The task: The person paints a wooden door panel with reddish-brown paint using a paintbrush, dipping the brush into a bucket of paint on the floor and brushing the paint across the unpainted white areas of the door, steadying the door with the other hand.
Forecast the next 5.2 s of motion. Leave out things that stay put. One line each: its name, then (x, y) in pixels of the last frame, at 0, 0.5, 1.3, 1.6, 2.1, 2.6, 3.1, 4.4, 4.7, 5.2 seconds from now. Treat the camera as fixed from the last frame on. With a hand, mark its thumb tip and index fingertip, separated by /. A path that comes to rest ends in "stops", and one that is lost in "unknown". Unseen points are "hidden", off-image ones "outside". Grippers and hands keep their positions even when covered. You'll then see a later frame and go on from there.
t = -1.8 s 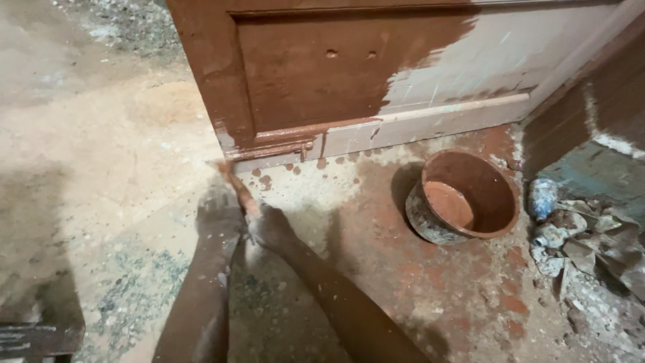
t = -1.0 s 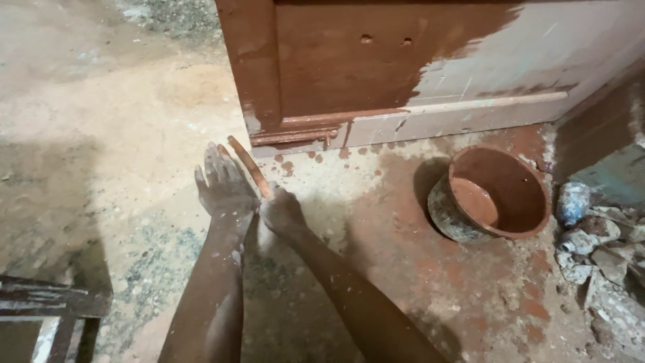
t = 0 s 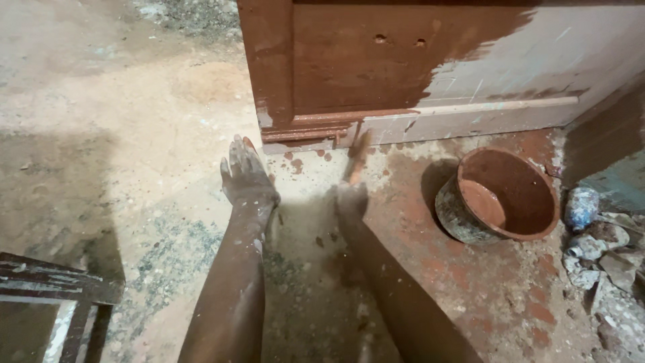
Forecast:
wooden-handled paintbrush: (357, 163) (268, 157) (267, 139) (266, 159) (267, 145) (362, 132) (289, 170) (308, 168) (284, 170) (287, 169)
left hand: (272, 174)/(248, 147) (251, 180)/(228, 142) (235, 160)/(212, 125) (250, 175)/(231, 137) (238, 173)/(216, 127) (286, 184)/(268, 128) (272, 201)/(254, 157) (271, 180)/(251, 156) (257, 194)/(241, 153) (280, 185)/(255, 136)
right hand: (343, 186)/(344, 184) (280, 191)/(278, 187) (263, 175)/(269, 174) (278, 191)/(279, 191) (266, 174)/(269, 169) (361, 160)/(363, 164) (292, 198)/(297, 196) (301, 190)/(308, 185) (276, 197)/(282, 187) (292, 196)/(297, 181)

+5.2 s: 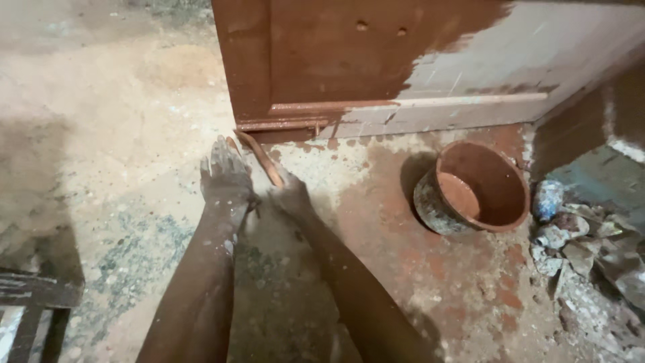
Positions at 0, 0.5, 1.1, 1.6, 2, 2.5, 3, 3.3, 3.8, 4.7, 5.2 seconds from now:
wooden-handled paintbrush: (263, 159) (347, 158) (323, 157) (311, 158) (308, 172) (371, 147) (338, 121) (378, 123) (308, 98) (307, 39) (329, 29)
left hand: (256, 176)/(229, 124) (275, 198)/(248, 140) (280, 191)/(247, 145) (276, 197)/(250, 143) (285, 192)/(266, 140) (271, 180)/(260, 127) (297, 175)/(281, 122) (292, 183)/(272, 126) (260, 144)/(218, 84) (275, 143)/(211, 60) (267, 136)/(214, 50)
right hand: (269, 187)/(274, 172) (341, 176)/(348, 169) (331, 186)/(335, 178) (316, 198)/(318, 181) (330, 199)/(321, 179) (367, 150)/(357, 154) (352, 140)/(351, 144) (366, 140)/(375, 137) (313, 96)/(306, 101) (322, 63)/(313, 61) (329, 49)/(322, 55)

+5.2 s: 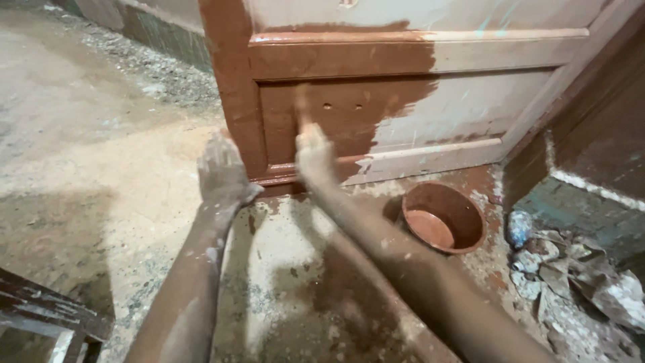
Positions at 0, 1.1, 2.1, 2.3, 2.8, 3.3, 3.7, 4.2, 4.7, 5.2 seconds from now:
wooden-handled paintbrush: (303, 113) (248, 115) (260, 186) (249, 131) (254, 134) (250, 88) (257, 135) (307, 126) (386, 105) (336, 117)
left hand: (264, 190)/(225, 133) (229, 191)/(208, 132) (235, 185)/(224, 136) (233, 185)/(226, 142) (231, 189)/(224, 143) (239, 194)/(225, 149) (239, 195)/(229, 150) (267, 167)/(227, 120) (275, 172)/(250, 120) (286, 171)/(260, 116)
right hand: (304, 126)/(301, 130) (253, 160)/(252, 139) (265, 198)/(263, 201) (251, 142)/(249, 139) (259, 170)/(259, 146) (253, 113)/(254, 92) (261, 169)/(260, 149) (319, 144)/(320, 137) (379, 117)/(378, 120) (337, 134)/(342, 130)

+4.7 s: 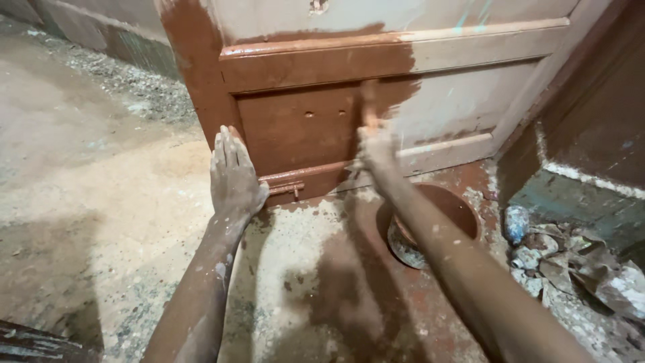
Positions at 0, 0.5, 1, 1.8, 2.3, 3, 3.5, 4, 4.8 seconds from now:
wooden-handled paintbrush: (370, 109) (319, 124) (310, 153) (302, 169) (366, 156) (343, 162) (342, 165) (383, 139) (371, 152)
left hand: (261, 185)/(231, 133) (273, 182)/(242, 128) (265, 190)/(237, 144) (277, 205)/(253, 155) (282, 199)/(267, 158) (282, 205)/(266, 161) (281, 199)/(267, 158) (287, 194)/(275, 156) (288, 192)/(276, 162)
right hand: (363, 121)/(363, 124) (321, 142)/(326, 137) (312, 172)/(317, 167) (308, 186)/(311, 183) (362, 172)/(373, 168) (357, 181)/(358, 172) (344, 187)/(351, 172) (388, 160)/(393, 154) (373, 175)/(375, 173)

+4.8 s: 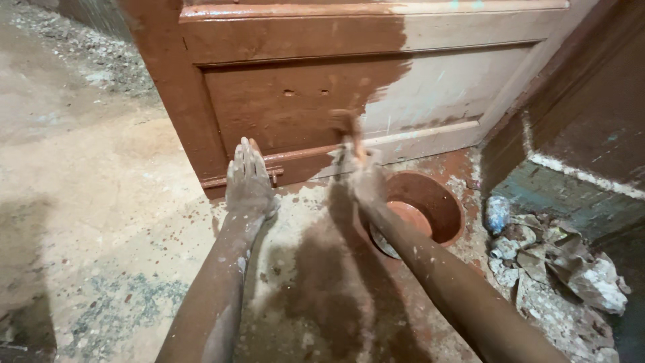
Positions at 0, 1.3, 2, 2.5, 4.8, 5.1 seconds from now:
wooden-handled paintbrush: (355, 137) (432, 165) (416, 221) (431, 215) (509, 166) (396, 136)
round paint bucket: (417, 214) (417, 214) (417, 214) (424, 211) (468, 202) (468, 202)
left hand: (265, 178)/(251, 144) (274, 217)/(266, 171) (398, 234)/(368, 200) (398, 226)/(368, 212) (278, 201)/(260, 162) (302, 191)/(275, 158)
right hand: (356, 161)/(358, 159) (442, 168)/(443, 164) (422, 219)/(418, 216) (446, 192)/(445, 193) (529, 166)/(547, 182) (420, 138)/(407, 154)

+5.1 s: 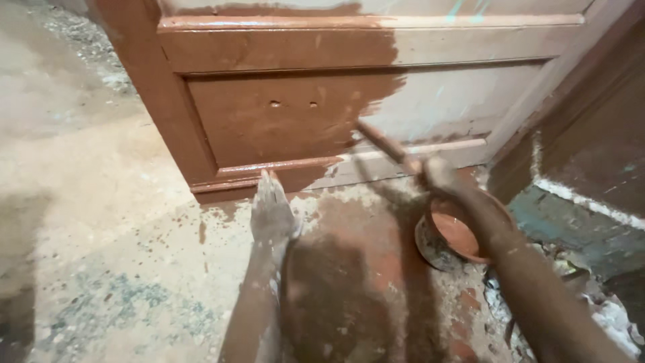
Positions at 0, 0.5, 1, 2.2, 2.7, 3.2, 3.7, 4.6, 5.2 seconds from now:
wooden-handled paintbrush: (395, 152) (312, 208) (363, 198) (380, 177) (377, 169) (320, 163) (384, 151) (384, 132) (418, 108)
left hand: (293, 203)/(268, 168) (302, 230)/(269, 198) (304, 230)/(270, 196) (316, 189)/(286, 144) (299, 170)/(291, 128) (303, 192)/(278, 145) (305, 186)/(278, 133) (298, 175)/(270, 121) (292, 167)/(262, 110)
right hand: (420, 156)/(406, 172) (332, 208)/(317, 221) (368, 204)/(350, 216) (392, 177)/(390, 190) (358, 178)/(356, 188) (330, 182)/(342, 180) (373, 166)/(376, 175) (376, 152)/(376, 155) (413, 126)/(413, 142)

